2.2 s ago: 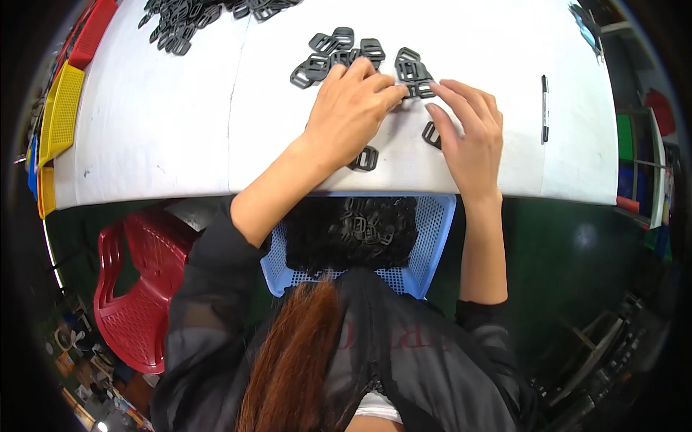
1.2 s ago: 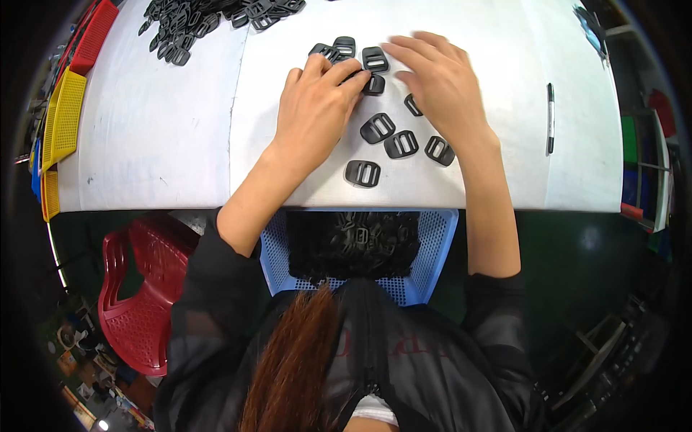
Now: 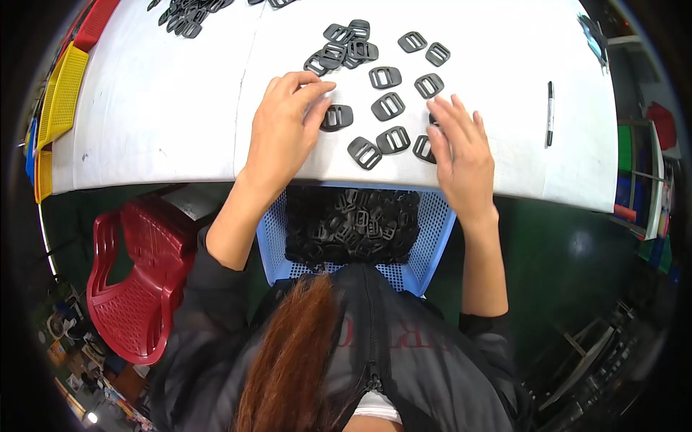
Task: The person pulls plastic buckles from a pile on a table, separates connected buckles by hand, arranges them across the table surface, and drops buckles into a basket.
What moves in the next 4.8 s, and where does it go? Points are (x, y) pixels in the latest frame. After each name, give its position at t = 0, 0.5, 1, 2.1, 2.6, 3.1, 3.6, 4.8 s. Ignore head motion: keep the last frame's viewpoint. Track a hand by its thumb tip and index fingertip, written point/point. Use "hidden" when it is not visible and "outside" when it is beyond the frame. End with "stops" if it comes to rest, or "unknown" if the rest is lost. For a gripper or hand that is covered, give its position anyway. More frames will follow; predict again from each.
black plastic buckle: (385, 78) (374, 93) hidden hidden hidden hidden hidden hidden
black plastic buckle: (412, 42) (395, 81) hidden hidden hidden hidden hidden hidden
small bunch of black buckles: (343, 46) (343, 46) (347, 45) (356, 61) (352, 108) hidden hidden hidden
large bunch of black buckles: hidden hidden hidden hidden hidden outside outside (371, 32)
left hand: (324, 98)/(333, 85) (351, 95)/(374, 73) (319, 84)/(331, 64) (285, 70)/(294, 53) (334, 110)/(342, 73) (182, 24)/(174, 20) outside (353, 137)/(362, 109)
right hand: (430, 124)/(433, 100) (399, 96)/(394, 66) (374, 110)/(368, 91) (369, 38)/(357, 26) (371, 101)/(356, 71) (410, 53)/(403, 30) outside (380, 137)/(386, 111)

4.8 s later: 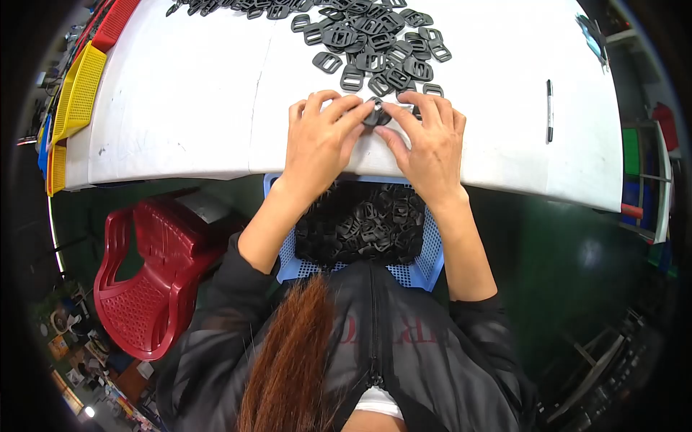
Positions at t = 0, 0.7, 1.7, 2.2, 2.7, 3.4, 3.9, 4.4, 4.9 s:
black plastic buckle: (375, 112) (344, 147) stops
black plastic buckle: hidden hidden (306, 81) (297, 91) (297, 91) (297, 91) hidden hidden hidden
black plastic buckle: hidden hidden (419, 116) (435, 131) (438, 131) (438, 131) (438, 131) (400, 123) hidden
black plastic buckle: hidden hidden hidden (419, 69) (415, 71) (404, 76) stops
left hand: (361, 132)/(369, 105) (333, 115)/(333, 102) (303, 87)/(303, 73) (405, 107)/(411, 92) (400, 90)/(400, 69) (389, 82)/(392, 66) (356, 59)/(359, 48) (284, 98)/(291, 85) (286, 100)/(286, 78)
right hand: (385, 131)/(390, 106) (374, 118)/(374, 94) (408, 84)/(413, 72) (438, 128)/(442, 116) (435, 97)/(440, 84) (460, 89)/(437, 65) (452, 133)/(451, 107) (403, 130)/(410, 108) (429, 139)/(445, 115)

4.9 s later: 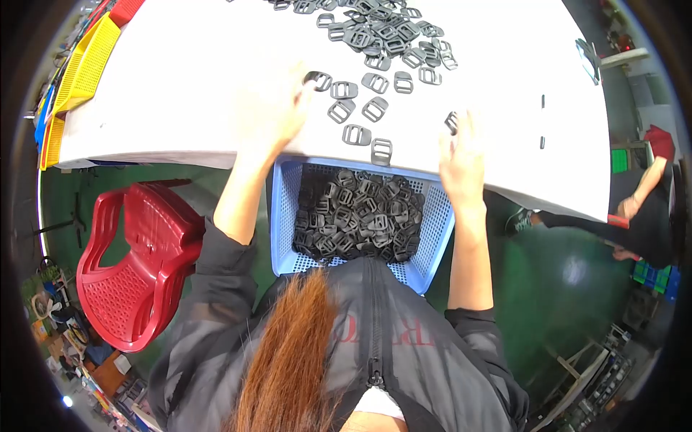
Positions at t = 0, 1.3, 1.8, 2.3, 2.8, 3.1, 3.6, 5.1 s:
small bunch of black buckles: hidden (385, 59) (347, 96) (341, 101) (326, 96) (337, 96) (321, 92) (333, 84)
left hand: (307, 87)/(309, 67) (390, 72)/(398, 47) (320, 103)/(329, 81) (333, 101)/(338, 79) (354, 144)/(369, 129) (326, 91)/(333, 74) (308, 93)/(309, 72) (315, 11)/(316, 8)
right hand: (435, 137)/(451, 116) (424, 95)/(419, 81) (371, 104)/(371, 79) (357, 121)/(361, 100) (381, 93)/(381, 76) (361, 80)/(356, 65) (340, 108)/(339, 92) (411, 72)/(408, 65)

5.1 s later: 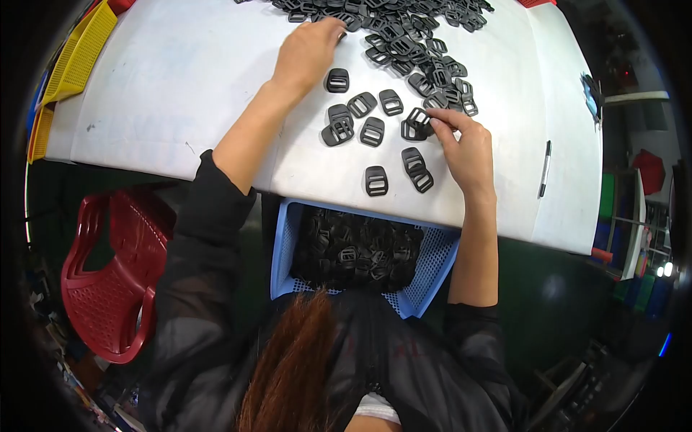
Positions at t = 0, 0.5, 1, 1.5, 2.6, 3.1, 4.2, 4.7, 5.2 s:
small bunch of black buckles: (351, 121) (351, 121) (345, 121) (378, 115) hidden hidden hidden hidden hidden
black plastic buckle: (419, 120) (425, 128) (447, 143) hidden hidden hidden hidden hidden hidden
black plastic buckle: (341, 36) (322, 52) (332, 78) hidden hidden hidden hidden hidden hidden
small bunch of black buckles: hidden hidden hidden hidden (406, 115) (408, 112) (384, 118) (394, 124) (385, 139)
left hand: (339, 32)/(340, 28) (320, 44)/(325, 34) (329, 138)/(339, 119) (377, 107)/(384, 85) outside outside (355, 154)/(365, 128) (371, 92)/(390, 85) (368, 138)/(386, 110)
right hand: (435, 120)/(432, 110) (425, 137)/(426, 120) (420, 179)/(422, 162) (389, 122)/(398, 97) (429, 127)/(435, 106) (468, 144)/(470, 127) (386, 139)/(389, 122) (438, 140)/(423, 120) (389, 153)/(396, 122)

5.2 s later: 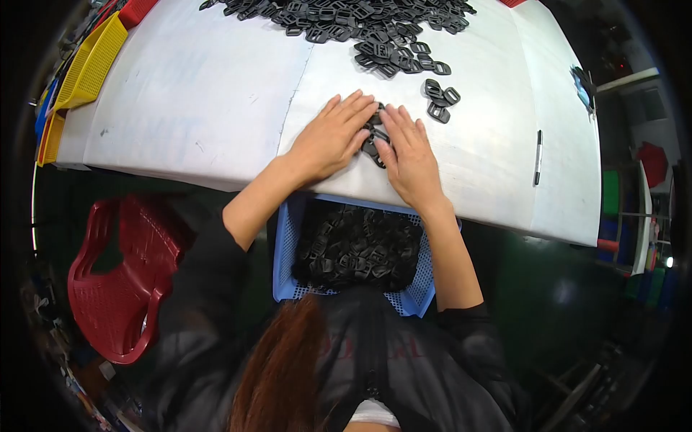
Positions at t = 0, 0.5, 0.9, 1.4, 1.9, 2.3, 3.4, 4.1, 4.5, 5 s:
small bunch of black buckles: (440, 100) (440, 100) (414, 128) (411, 135) (411, 129) (412, 124) hidden hidden hidden hidden
bunch of black buckles: hidden hidden hidden hidden hidden (382, 53) (382, 53) (398, 93) (437, 132) (433, 130)
left hand: (359, 133)/(374, 107) (373, 134)/(388, 123) (363, 127)/(375, 115) (368, 158)/(374, 139) (367, 135)/(403, 117) (361, 102)/(379, 87) (335, 64)/(341, 57) (390, 111)/(391, 83) (356, 149)/(371, 132) (366, 144)/(362, 138)
right hand: (378, 145)/(384, 117) (446, 73)/(445, 60) (429, 109)/(417, 92) (400, 192)/(407, 173) (431, 140)/(432, 129) (451, 110)/(451, 107) (401, 185)/(388, 169) (405, 95)/(404, 75) (451, 159)/(456, 141) (391, 151)/(400, 134)

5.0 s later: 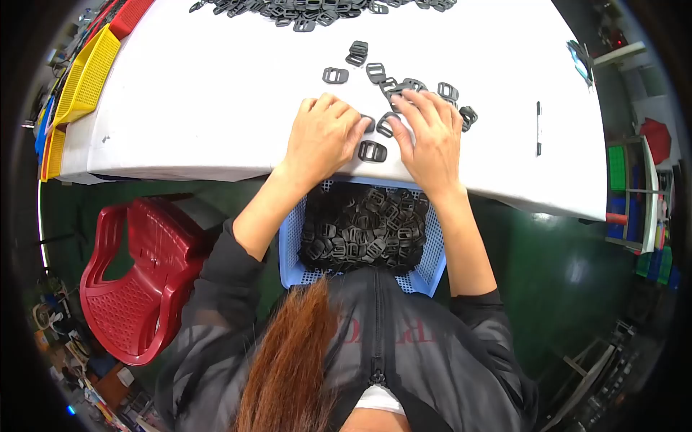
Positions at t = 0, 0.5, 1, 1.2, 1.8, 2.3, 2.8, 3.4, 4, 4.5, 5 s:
bunch of black buckles: (422, 97) (425, 102) (425, 102) (425, 102) (425, 102) (425, 102) (425, 102) (425, 102) (425, 102) (450, 102) (447, 104)
black plastic buckle: (335, 76) (335, 68) (335, 61) (333, 60) (333, 60) (333, 60) (333, 60) hidden hidden hidden hidden
black plastic buckle: (359, 48) (358, 47) (380, 44) (363, 57) (382, 45) (382, 45) (382, 45) hidden hidden hidden hidden
black plastic buckle: hidden hidden hidden hidden hidden hidden hidden (430, 126) (433, 134) (426, 141) (425, 135)
black plastic buckle: hidden hidden hidden hidden hidden hidden hidden (416, 107) (423, 113) (394, 136) (394, 136)
left hand: (360, 121)/(355, 115) (338, 93)/(335, 80) (328, 49)/(330, 40) (354, 72)/(354, 66) (333, 99)/(335, 85) (349, 135)/(354, 116) (334, 115)/(340, 95) (386, 57)/(399, 49) (403, 135)/(412, 126) (413, 107)/(419, 93) (401, 92)/(407, 83)
right hand: (386, 125)/(393, 108) (358, 49)/(360, 42) (372, 73)/(375, 63) (367, 58)/(362, 47) (398, 77)/(402, 67) (384, 125)/(379, 110) (363, 128)/(361, 103) (441, 68)/(430, 51) (424, 152)/(434, 135) (429, 140)/(435, 126) (450, 96)/(451, 87)

